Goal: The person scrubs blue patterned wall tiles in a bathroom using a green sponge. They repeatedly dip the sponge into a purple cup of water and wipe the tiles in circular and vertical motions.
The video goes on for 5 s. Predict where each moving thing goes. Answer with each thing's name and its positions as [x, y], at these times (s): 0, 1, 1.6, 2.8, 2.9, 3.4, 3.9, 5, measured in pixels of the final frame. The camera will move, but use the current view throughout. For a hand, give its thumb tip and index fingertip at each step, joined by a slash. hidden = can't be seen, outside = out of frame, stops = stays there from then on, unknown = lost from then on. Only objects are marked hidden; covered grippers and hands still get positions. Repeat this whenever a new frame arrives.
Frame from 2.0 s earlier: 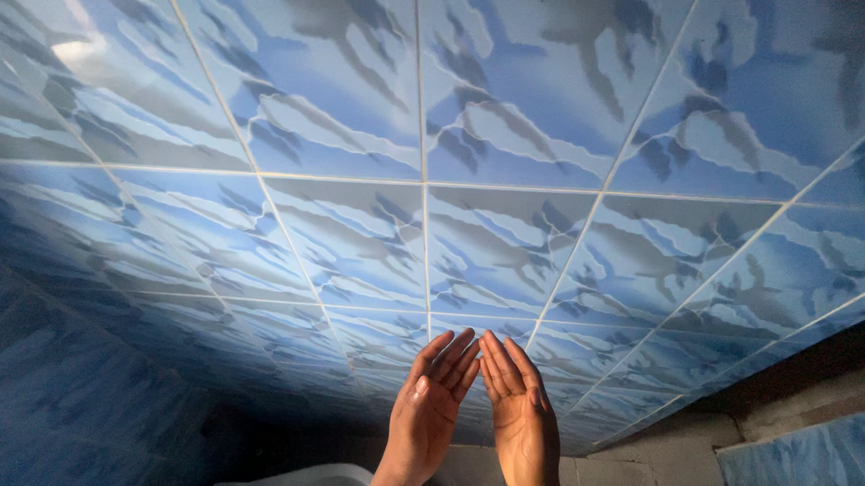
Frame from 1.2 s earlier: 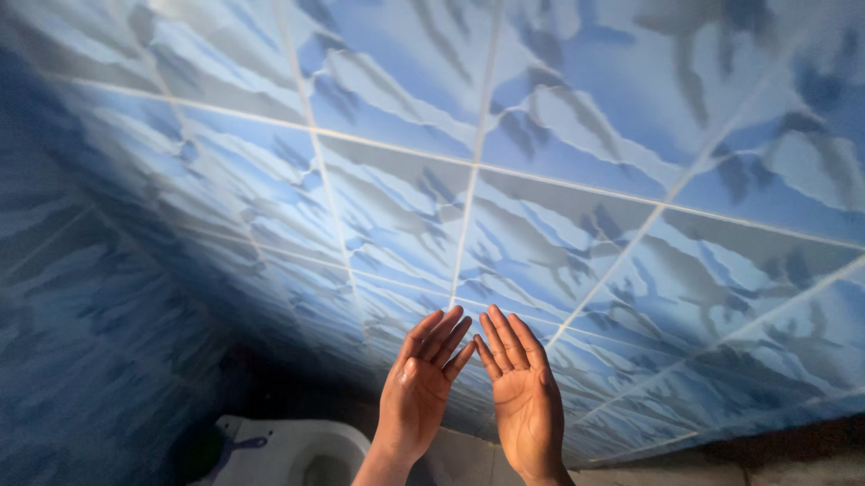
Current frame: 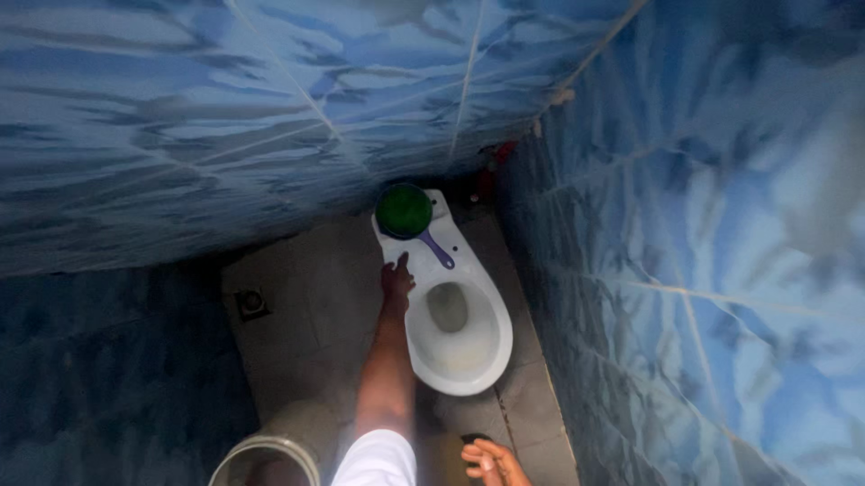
green mesh sponge: [403, 211] [479, 390] [534, 395] [515, 415] [500, 433] [406, 348] [324, 287] [351, 247]
purple plastic cup with handle: [404, 215] [477, 389] [502, 375] [494, 375] [491, 373] [419, 323] [396, 311] [368, 212]
left hand: [408, 248]/[394, 255] [448, 426]/[448, 415] outside/[545, 442] outside outside [430, 403]/[426, 416] [322, 339]/[283, 296] [353, 217]/[343, 220]
right hand: [482, 441]/[474, 423] [459, 465]/[451, 452] outside outside outside outside [375, 435]/[387, 457] [402, 384]/[411, 381]

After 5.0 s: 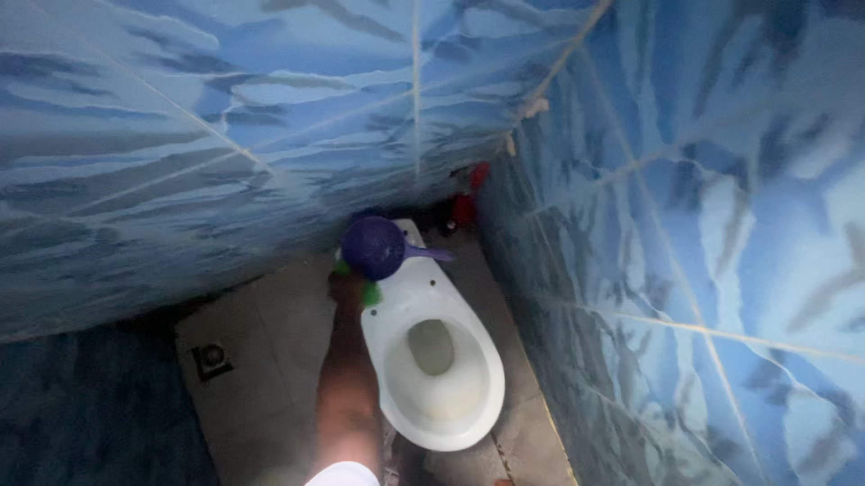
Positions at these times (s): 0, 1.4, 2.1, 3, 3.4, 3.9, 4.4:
green mesh sponge: [357, 285] outside hidden hidden hidden hidden hidden
left hand: [359, 257]/[346, 260] outside unknown
right hand: [462, 433]/[467, 422] outside unknown

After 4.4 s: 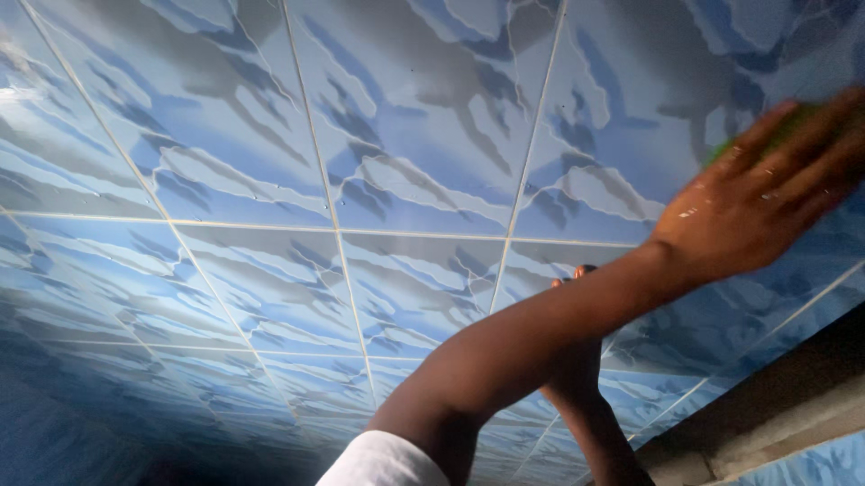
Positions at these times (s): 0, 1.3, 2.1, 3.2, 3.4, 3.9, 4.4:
green mesh sponge: [770, 146] [198, 191] outside [534, 268] [632, 277] [575, 311] [276, 294]
left hand: [811, 208]/[861, 166] [239, 205]/[205, 164] outside [556, 293]/[560, 250] [642, 298]/[688, 267] [586, 342]/[614, 310] [283, 303]/[281, 272]
right hand: [519, 327]/[550, 284] [369, 321]/[382, 277] [346, 324]/[361, 289] [473, 380]/[512, 340] [511, 394]/[548, 356] [497, 406]/[523, 372] [400, 376]/[407, 342]

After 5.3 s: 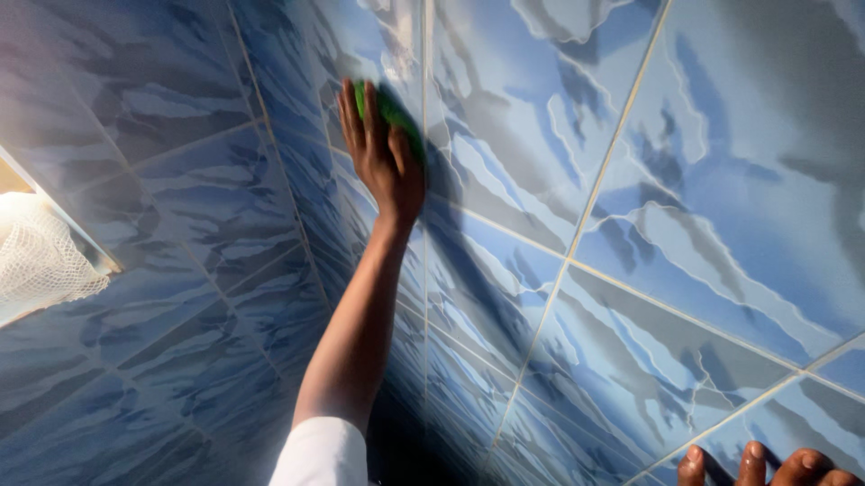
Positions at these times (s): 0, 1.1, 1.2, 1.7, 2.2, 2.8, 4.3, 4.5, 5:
green mesh sponge: [385, 121] outside outside outside outside outside [728, 262] outside outside
left hand: [388, 128]/[368, 86] outside outside unknown
right hand: [746, 415]/[691, 442] [824, 468]/outside [862, 483]/outside outside outside [782, 443]/[852, 416] [702, 416]/[755, 384] [749, 477]/[802, 450] outside

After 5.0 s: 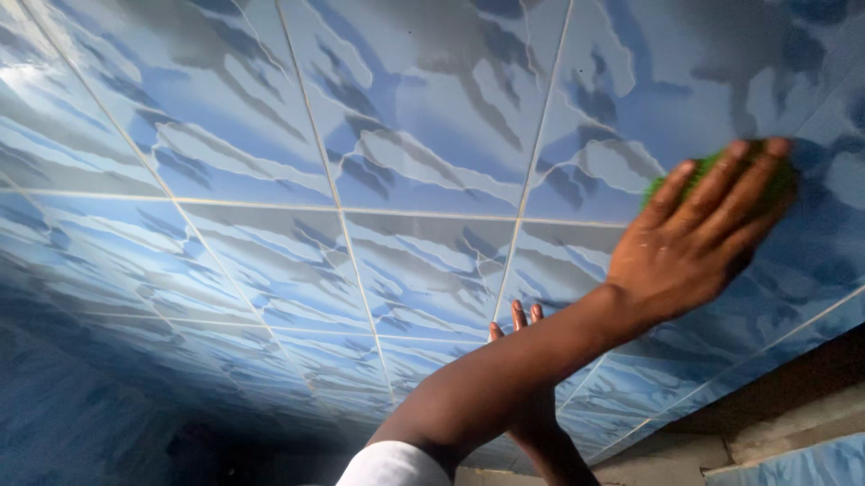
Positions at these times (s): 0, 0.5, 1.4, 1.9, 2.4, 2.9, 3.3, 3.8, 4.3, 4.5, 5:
green mesh sponge: [722, 186] [611, 204] [41, 193] [24, 239] [338, 229] [560, 225] [609, 265] [339, 275] [110, 278] [19, 245] outside
left hand: [758, 238]/[794, 186] [609, 235]/[663, 208] [81, 201]/[33, 165] [43, 236]/outside [369, 239]/[342, 205] [591, 257]/[611, 213] [615, 298]/[653, 268] [352, 285]/[358, 256] [125, 276]/[74, 252] [40, 244]/outside outside
right hand: [476, 366]/[493, 324] [457, 356]/[471, 312] [367, 291]/[382, 246] [361, 296]/[382, 254] [391, 323]/[405, 275] [545, 339]/[580, 307] [566, 350]/[605, 322] [421, 333]/[429, 293] [359, 313]/[367, 269] [364, 309]/[377, 260] [354, 307]/[370, 259]

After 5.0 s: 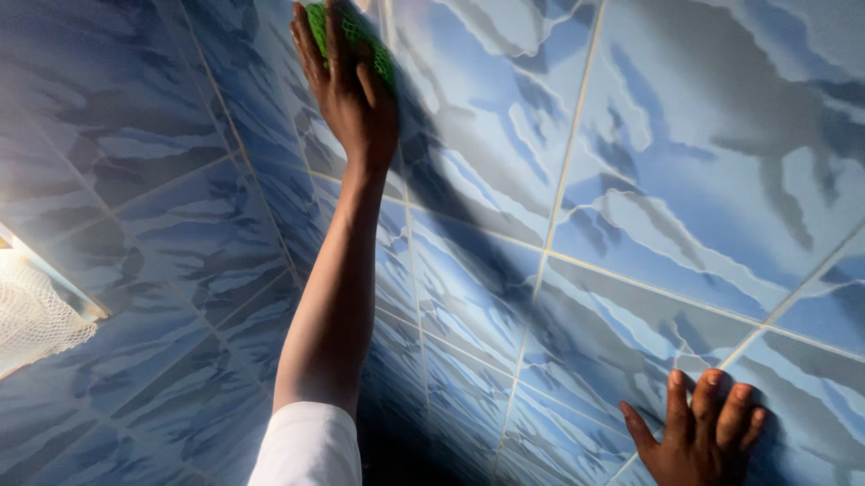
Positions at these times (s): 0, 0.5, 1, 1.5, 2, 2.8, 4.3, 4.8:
green mesh sponge: [349, 46] [586, 52] outside outside outside [378, 135] outside [603, 272]
left hand: [358, 61]/[336, 9] [604, 70]/[603, 17] outside outside outside [389, 138]/[365, 102] outside [619, 293]/[635, 257]
right hand: [623, 406]/[679, 370] [633, 416]/[674, 370] [702, 470]/[746, 420] outside/[750, 477] [708, 444]/[773, 409] [690, 421]/[754, 399] outside/[802, 470] [669, 423]/[711, 389]

